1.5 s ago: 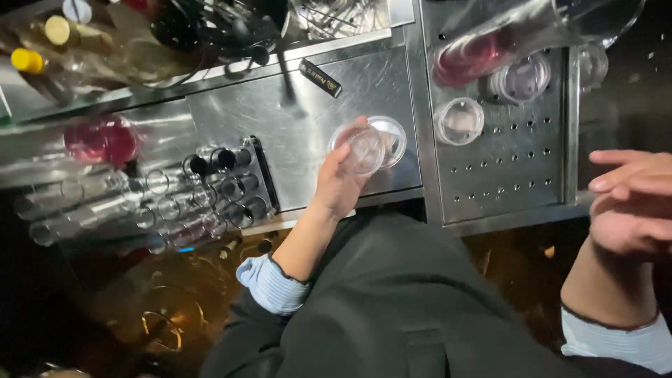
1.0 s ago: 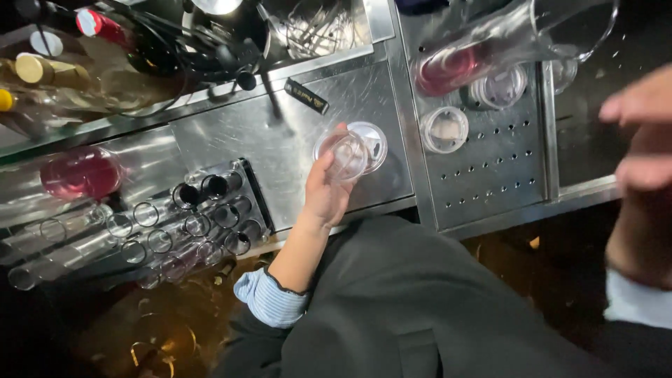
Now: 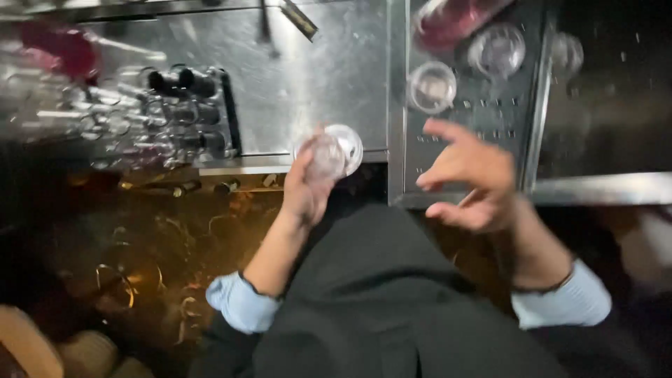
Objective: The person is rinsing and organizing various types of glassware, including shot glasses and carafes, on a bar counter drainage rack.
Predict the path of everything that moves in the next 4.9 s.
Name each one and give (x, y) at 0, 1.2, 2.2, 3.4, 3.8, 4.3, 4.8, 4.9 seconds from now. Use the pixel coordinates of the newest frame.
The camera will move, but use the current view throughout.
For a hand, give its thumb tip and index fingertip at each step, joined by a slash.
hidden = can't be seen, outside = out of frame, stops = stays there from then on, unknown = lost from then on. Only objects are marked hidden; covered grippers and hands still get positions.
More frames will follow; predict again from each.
clear round plastic lid: (321, 160) (266, 130) (291, 151) (312, 171) (345, 190) (416, 235) (425, 221) (437, 210)
clear round plastic lid: (340, 149) (291, 128) (315, 149) (335, 175) (366, 202) (438, 242) (447, 227) (458, 219)
left hand: (313, 155)/(320, 139) (254, 124)/(275, 105) (284, 146)/(299, 124) (306, 162)/(325, 147) (344, 185)/(363, 174) (417, 231)/(428, 214) (428, 217)/(436, 199) (439, 205)/(447, 191)
right hand: (425, 216)/(422, 188) (340, 186)/(348, 179) (349, 168)/(357, 162) (380, 206)/(385, 206) (398, 260)/(400, 259) (488, 288)/(486, 288) (497, 267)/(495, 265) (498, 269)/(496, 267)

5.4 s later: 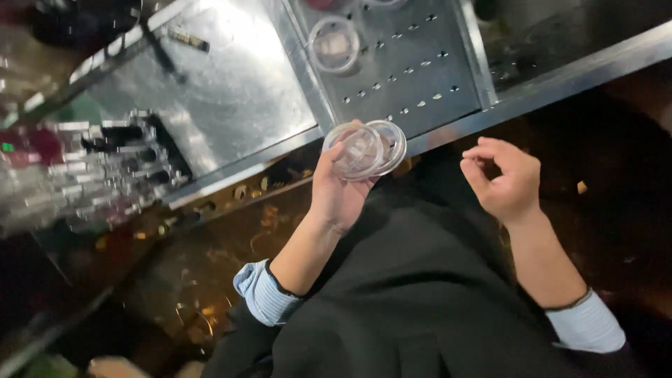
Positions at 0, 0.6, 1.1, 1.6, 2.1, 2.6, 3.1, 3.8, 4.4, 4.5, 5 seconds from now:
clear round plastic lid: (353, 151) (401, 125) (461, 76) (445, 86) (424, 97) (418, 97) (453, 67) (451, 58) (451, 61) (452, 57) (446, 59)
clear round plastic lid: (381, 147) (427, 116) (479, 80) (464, 92) (444, 101) (432, 104) (469, 100) (461, 92) stops
clear round plastic lid: outside outside outside outside outside (462, 17) (451, 15) (440, 16) stops
left hand: (341, 147)/(356, 126) (380, 124)/(392, 103) (447, 90)/(449, 74) (434, 101)/(424, 82) (420, 110)/(407, 99) (413, 111)/(391, 102) (442, 83)/(438, 81) (443, 78)/(423, 85) (432, 79)/(419, 77) (435, 77)/(421, 75) (430, 81)/(399, 73)
right hand: (464, 156)/(468, 156) (518, 91)/(522, 89) (590, 19)/(583, 19) outside outside (450, 29)/(444, 21) (461, 34)/(451, 11) (464, 48)/(454, 21) (465, 50)/(453, 27) (468, 48)/(454, 26) (469, 47)/(458, 23)

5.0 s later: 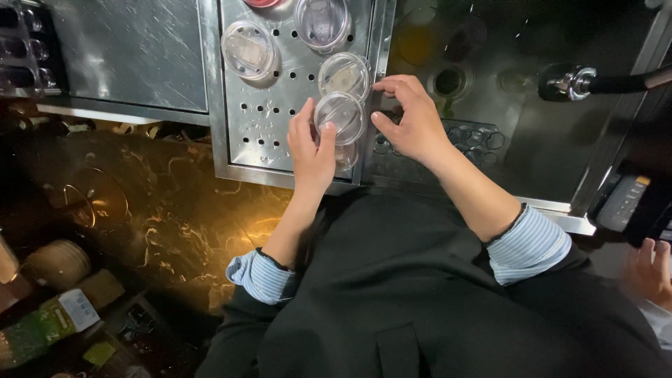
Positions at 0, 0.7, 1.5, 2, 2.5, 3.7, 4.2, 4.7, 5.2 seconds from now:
clear round plastic lid: (249, 49) (251, 49) (329, 19) (346, 38) stops
glass carafe with yellow drink residue: (416, 41) (416, 41) (416, 41) (416, 41) (416, 41) (459, 84) (455, 116) (451, 110) (451, 107)
left hand: (327, 125)/(309, 101) (275, 61)/(227, 20) (352, 39)/outside (312, 69)/(283, 36) (272, 128)/(258, 110) (282, 130)/(276, 119) (293, 122)/(288, 109) (280, 130)/(280, 122) (276, 132)/(277, 124)
right hand: (374, 116)/(375, 89) (393, 108)/(394, 83) (403, 108)/(406, 83) (424, 108)/(429, 83) (465, 108)/(474, 88) (424, 104)/(464, 57) (421, 121)/(437, 73) (423, 126)/(450, 84) (429, 128)/(449, 89)

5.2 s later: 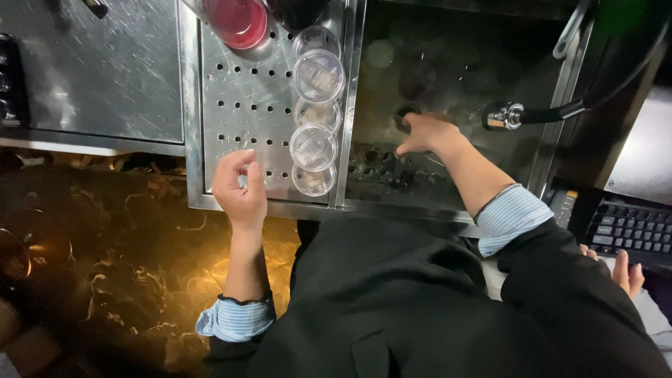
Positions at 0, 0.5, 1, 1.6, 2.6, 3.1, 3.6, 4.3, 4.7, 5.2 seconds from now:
glass carafe with yellow drink residue: (412, 136) (415, 121) (401, 114) (374, 124) (371, 116) stops
glass carafe with purple drink residue: (418, 77) (418, 77) (418, 77) (418, 77) (437, 121) (432, 124) (450, 154) (466, 153) (464, 151) (453, 98)
right hand: (394, 155)/(409, 121) (397, 137)/(416, 93) (382, 137)/(401, 92) (366, 149)/(375, 117) (411, 131)/(438, 97) (407, 135)/(426, 81) (405, 142)/(424, 103) (414, 126)/(421, 129) (425, 114)/(424, 107) (431, 107)/(462, 69)

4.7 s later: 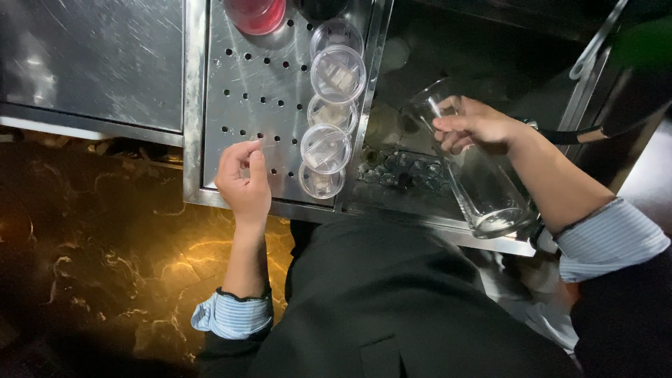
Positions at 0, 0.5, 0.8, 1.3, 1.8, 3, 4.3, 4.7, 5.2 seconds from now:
glass carafe with yellow drink residue: (385, 123) (385, 123) (385, 123) (385, 123) (385, 123) (383, 124) (392, 88) (386, 79) (387, 83)
glass carafe with purple drink residue: (469, 163) (465, 110) (451, 97) (445, 86) (449, 85) (449, 85) hidden hidden hidden
right hand: (435, 123)/(432, 114) (442, 117)/(477, 82) (423, 102)/(465, 79) (421, 89)/(466, 74) (410, 121)/(410, 127) (363, 144)/(376, 110) (376, 99)/(398, 79) (383, 108)/(391, 74) (385, 94)/(393, 94)

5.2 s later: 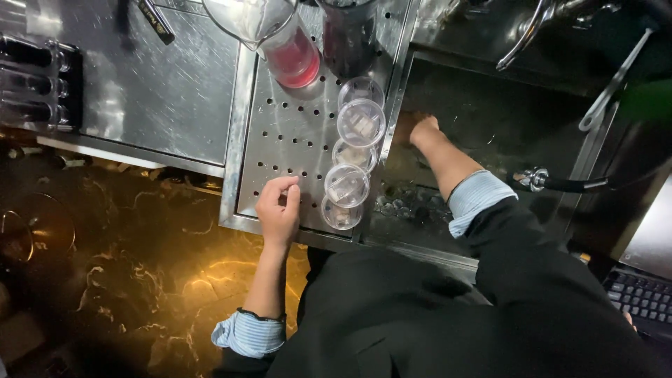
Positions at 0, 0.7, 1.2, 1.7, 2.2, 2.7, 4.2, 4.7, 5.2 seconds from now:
glass carafe with pink drink: hidden hidden hidden hidden hidden hidden outside outside (201, 215)
left hand: (292, 183)/(297, 179) (295, 182)/(299, 178) (294, 183)/(300, 179) (293, 186)/(298, 180) (288, 187)/(294, 181) (275, 190)/(278, 185) outside outside outside
right hand: (405, 131)/(413, 131) (402, 123)/(404, 120) (393, 109)/(402, 89) (415, 131)/(414, 139) (427, 160)/(427, 144) (446, 131)/(450, 124) outside outside (187, 233)/(232, 175)

